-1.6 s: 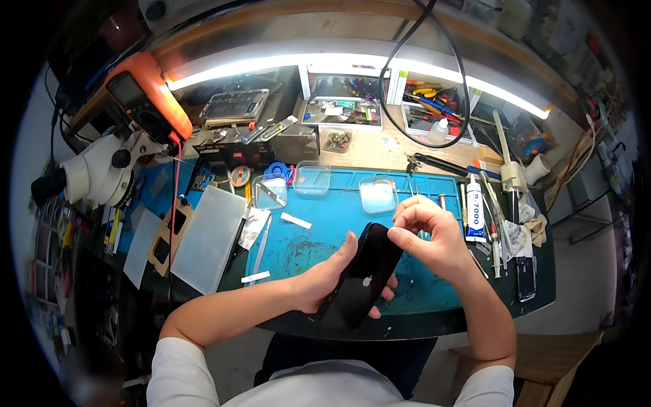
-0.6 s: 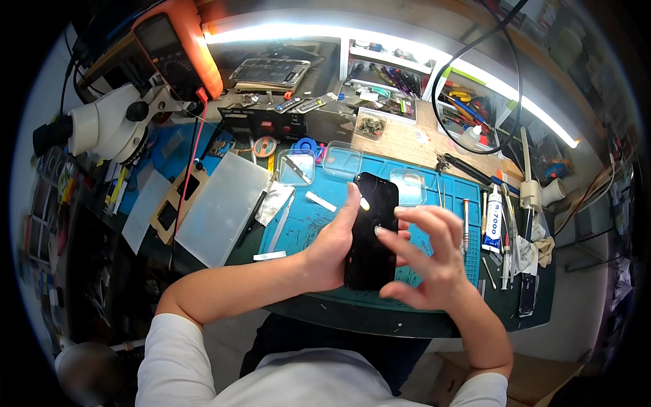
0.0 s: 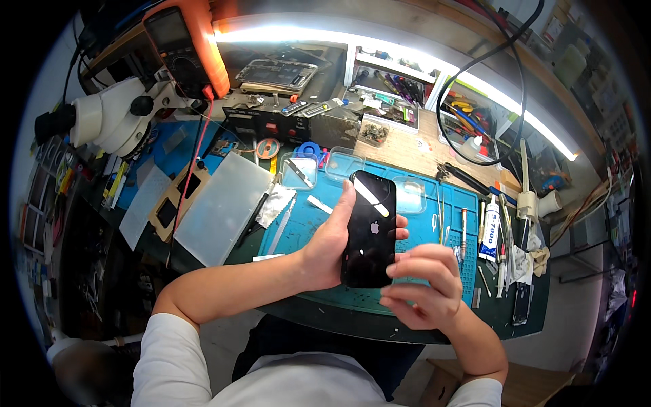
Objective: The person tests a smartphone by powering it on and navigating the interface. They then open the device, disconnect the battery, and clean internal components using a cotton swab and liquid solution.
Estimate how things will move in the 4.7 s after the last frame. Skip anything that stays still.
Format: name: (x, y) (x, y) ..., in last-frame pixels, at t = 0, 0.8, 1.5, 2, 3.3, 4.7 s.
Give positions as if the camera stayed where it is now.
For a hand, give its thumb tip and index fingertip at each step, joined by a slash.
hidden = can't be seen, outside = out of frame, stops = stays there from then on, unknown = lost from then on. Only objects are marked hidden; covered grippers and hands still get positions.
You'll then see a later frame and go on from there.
black iPhone: (370, 229) (374, 235) (367, 228) (367, 230) (377, 258) (382, 249)
left hand: (343, 178)/(398, 210) (350, 186)/(403, 223) (340, 180)/(396, 199) (339, 179)/(398, 197) (363, 204)/(412, 235) (372, 199)/(415, 227)
right hand: (382, 304)/(383, 285) (385, 284)/(373, 271) (425, 238)/(419, 221) (424, 229)/(420, 216) (416, 227)/(418, 220) (462, 235)/(459, 261)

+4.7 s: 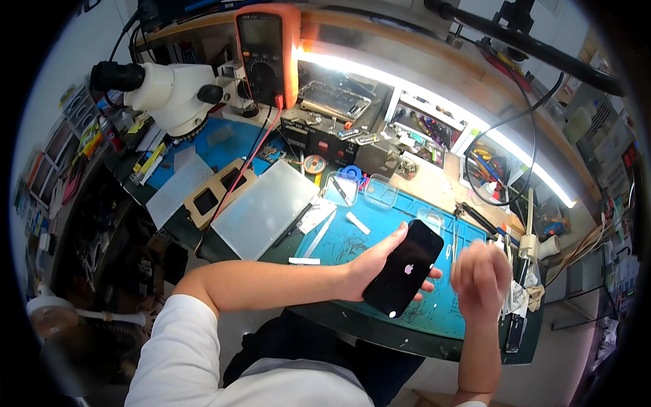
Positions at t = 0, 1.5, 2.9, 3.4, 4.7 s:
right hand: (479, 258)/(474, 280) (442, 258)/(439, 234) (442, 259)/(438, 234) (441, 259)/(439, 234) (444, 265)/(438, 232)

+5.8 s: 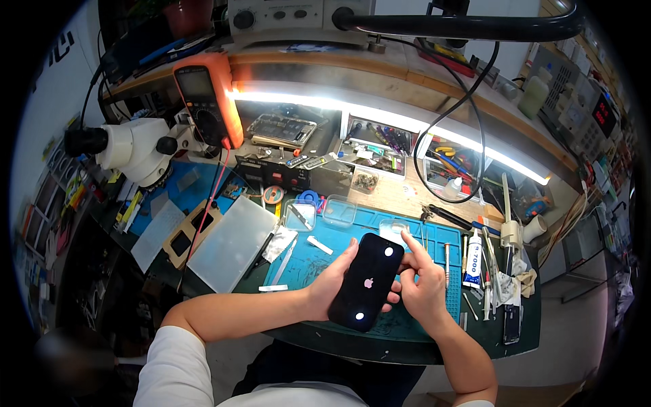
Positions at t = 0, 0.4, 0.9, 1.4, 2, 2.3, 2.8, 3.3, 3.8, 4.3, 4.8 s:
black iPhone: (367, 283) (367, 283) (367, 283) (366, 282) (365, 277) (358, 256) (353, 249) (355, 248) (358, 253) (361, 257) (363, 260)
left hand: (352, 238)/(398, 265) (352, 238)/(397, 264) (353, 239)/(397, 264) (351, 237)/(397, 264) (345, 230)/(396, 257) (325, 206)/(387, 232) (313, 200)/(385, 223) (319, 199)/(387, 222) (325, 205)/(388, 230) (330, 209)/(392, 237) (331, 217)/(387, 238)
right hand: (411, 271)/(403, 234) (410, 271)/(399, 238) (409, 271)/(398, 239) (409, 271)/(397, 239) (411, 266)/(405, 231) (381, 294)/(383, 265) (400, 283)/(395, 254) (356, 339)/(348, 312) (377, 292)/(383, 256) (403, 266)/(411, 262) (370, 297)/(392, 249)

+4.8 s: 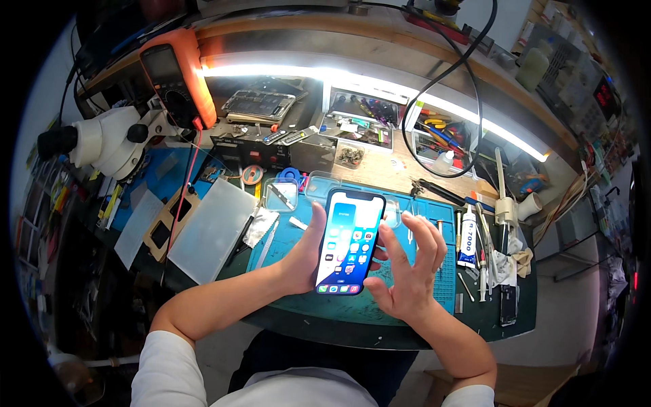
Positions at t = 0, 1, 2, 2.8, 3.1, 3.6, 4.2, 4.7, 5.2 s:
left hand: (312, 195)/(375, 216) (304, 186)/(374, 209) (302, 184)/(372, 204) (306, 186)/(371, 204) (305, 186)/(370, 202) (306, 186)/(369, 200) (308, 187)/(373, 206) (319, 195)/(381, 217) (323, 199)/(381, 222)
right hand: (359, 282)/(381, 229) (353, 326)/(345, 282) (352, 298)/(353, 259) (351, 306)/(349, 267) (350, 305)/(349, 267) unknown

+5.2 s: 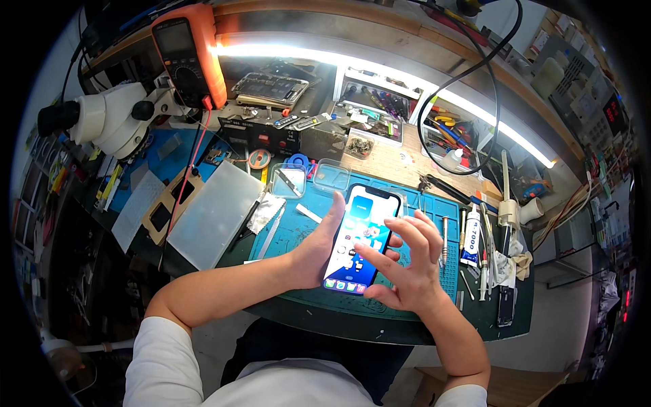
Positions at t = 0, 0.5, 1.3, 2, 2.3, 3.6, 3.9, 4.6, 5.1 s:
black iPhone: (362, 239) (367, 257) (361, 234) (347, 218) (357, 232) (368, 258) (364, 252) (353, 225) (351, 223)
left hand: (334, 187)/(390, 214) (352, 207)/(389, 229) (332, 184)/(386, 207) (314, 169)/(377, 188) (330, 180)/(384, 202) (358, 208)/(391, 230) (349, 199)/(388, 221) (324, 176)/(380, 194) (321, 173)/(378, 190)
right hand: (361, 289)/(365, 245) (370, 277)/(375, 226) (343, 309)/(339, 263) (360, 298)/(362, 252) (372, 269)/(383, 220) (372, 278)/(377, 221) (361, 292)/(358, 238) (345, 323)/(337, 275) (358, 303)/(355, 256)

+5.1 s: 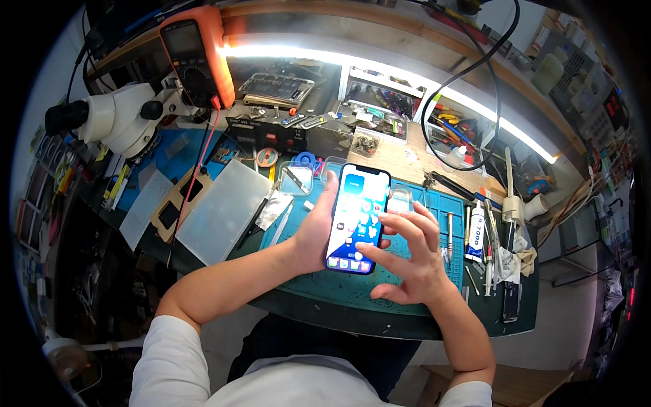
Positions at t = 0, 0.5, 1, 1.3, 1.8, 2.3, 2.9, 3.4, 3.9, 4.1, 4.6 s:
black iPhone: (358, 219) (364, 229) (370, 241) (359, 221) (360, 222) (356, 213) (356, 215) (362, 218) (362, 219) stops
left hand: (329, 170)/(384, 187) (341, 179)/(393, 202) (350, 188)/(395, 211) (328, 171)/(387, 191) (331, 171)/(386, 192) (322, 165)/(383, 184) (324, 166)/(385, 186) (331, 171)/(388, 191) (329, 171)/(386, 190) (332, 171)/(388, 192) (332, 173)/(392, 198)
right hand: (365, 297)/(362, 251) (379, 266)/(387, 220) (374, 280)/(374, 231) (368, 291)/(366, 246) (363, 297)/(361, 253) (363, 301)/(362, 260) (365, 292)/(366, 246) (347, 313)/(342, 272) (349, 311)/(344, 268) (357, 308)/(356, 261) (403, 233)/(411, 233)

